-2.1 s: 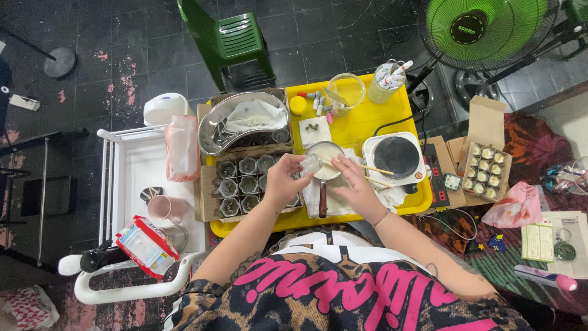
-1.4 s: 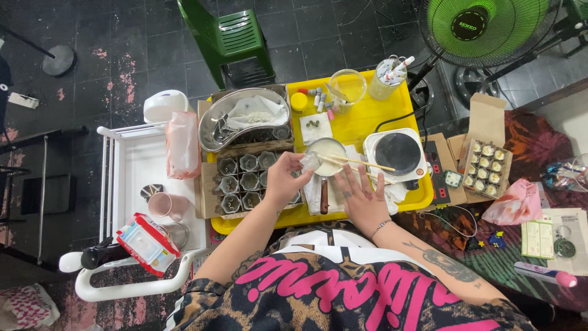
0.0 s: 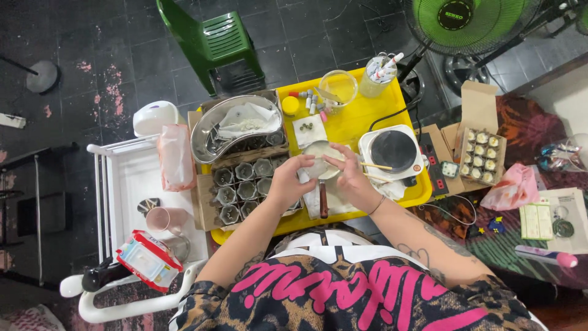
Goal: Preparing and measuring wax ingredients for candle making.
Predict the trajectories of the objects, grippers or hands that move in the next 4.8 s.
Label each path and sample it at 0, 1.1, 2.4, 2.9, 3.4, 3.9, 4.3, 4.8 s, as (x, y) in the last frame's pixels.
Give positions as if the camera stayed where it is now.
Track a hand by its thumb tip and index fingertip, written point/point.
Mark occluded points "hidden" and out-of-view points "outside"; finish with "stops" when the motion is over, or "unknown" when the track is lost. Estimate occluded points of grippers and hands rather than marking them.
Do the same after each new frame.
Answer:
left hand: (315, 180)/(311, 163) (313, 177)/(309, 162) (305, 171)/(297, 158) (305, 175)/(299, 159) (309, 173)/(303, 157) stops
right hand: (340, 177)/(335, 145) (364, 150)/(343, 136) (353, 188)/(342, 164) (331, 180)/(334, 130) (334, 179)/(340, 131) (333, 180)/(338, 134) (333, 182)/(335, 147) (334, 183)/(325, 170)

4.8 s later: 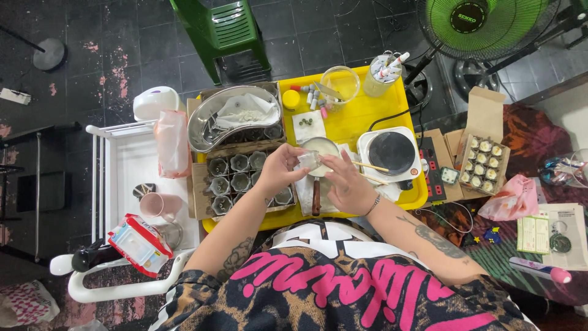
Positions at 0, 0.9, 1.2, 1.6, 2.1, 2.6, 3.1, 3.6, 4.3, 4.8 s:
small faceted clear glass cup: (308, 161) (308, 155) (308, 154) (306, 151) (303, 149) (308, 161) (312, 163) (313, 166) (313, 166) (309, 162)
left hand: (308, 169)/(301, 156) (305, 161)/(300, 150) (306, 161)/(301, 149) (304, 156)/(298, 146) (301, 154)/(295, 145) (307, 172)/(305, 148) (313, 175)/(316, 153) (315, 177)/(317, 156) (317, 177)/(318, 156) (315, 171)/(311, 151)
right hand: (332, 185)/(323, 172) (333, 192)/(347, 155) (335, 192)/(347, 155) (333, 198)/(324, 172) (349, 193)/(341, 175) (349, 178)/(351, 143) (338, 185)/(344, 142) (332, 191)/(322, 183) (338, 195)/(345, 158) (354, 188)/(361, 146)

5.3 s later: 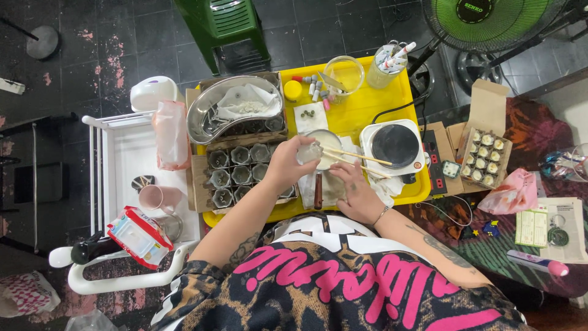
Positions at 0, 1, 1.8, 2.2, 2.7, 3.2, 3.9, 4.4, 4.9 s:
small faceted clear glass cup: (310, 153) (309, 153) (314, 154) (314, 154) (313, 153) (314, 150) (306, 155) (295, 158) (275, 144)
left hand: (318, 162)/(312, 141) (321, 165)/(310, 143) (322, 164)/(315, 144) (322, 165)/(314, 144) (326, 165)/(313, 143) (321, 157)/(313, 141) (318, 165)/(303, 147) (304, 168)/(298, 147) (282, 151)/(272, 134)
right hand: (340, 201)/(331, 172) (345, 186)/(343, 165) (336, 182)/(345, 143) (344, 181)/(349, 153) (337, 184)/(345, 149) (350, 177)/(354, 141) (337, 196)/(332, 181) (345, 187)/(344, 172) (347, 192)/(347, 175)

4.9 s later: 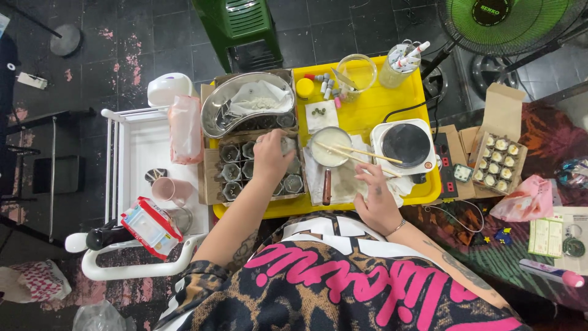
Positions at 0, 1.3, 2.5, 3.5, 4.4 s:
small faceted clear glass cup: (293, 165) (294, 163) (291, 154) (324, 152) (320, 153)
left hand: (293, 153)/(284, 136) (301, 173)/(280, 158) (291, 159)/(284, 153) (327, 157)/(318, 149) (324, 164)/(317, 145)
right hand: (358, 195)/(359, 178) (360, 196)/(359, 180) (361, 192)/(363, 173) (336, 192)/(332, 179) (347, 187)/(365, 157)

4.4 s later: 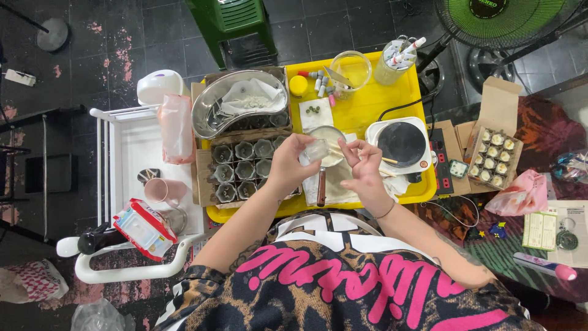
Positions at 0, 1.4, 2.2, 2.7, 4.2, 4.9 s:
right hand: (343, 185)/(361, 154) (348, 180)/(364, 152) (341, 199)/(338, 180) (352, 184)/(366, 158) (344, 185)/(358, 151) (339, 193)/(329, 171)

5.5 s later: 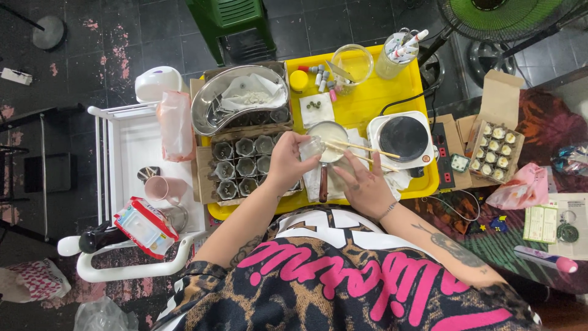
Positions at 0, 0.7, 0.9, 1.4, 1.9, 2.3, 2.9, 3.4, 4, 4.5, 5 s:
small faceted clear glass cup: (311, 148) (309, 147) (313, 151) (317, 151) (319, 154) (316, 149) (315, 148) (321, 150) (322, 151) (322, 155) (324, 156)
left hand: (320, 157)/(308, 141) (315, 157)/(306, 140) (318, 162)/(311, 140) (321, 160)/(314, 138) (323, 163)/(316, 141) (319, 158)/(311, 138) (316, 150)/(312, 135) (326, 162)/(317, 140) (330, 161)/(318, 142) (330, 165)/(320, 147) (327, 167)/(326, 155)
right hand: (345, 184)/(334, 167) (350, 186)/(325, 175) (350, 175)/(356, 145) (329, 182)/(343, 151) (333, 176)/(349, 143) (339, 178)/(355, 137) (341, 192)/(328, 172) (348, 177)/(374, 132) (327, 186)/(333, 162) (337, 185)/(361, 135) (335, 193)/(342, 147)

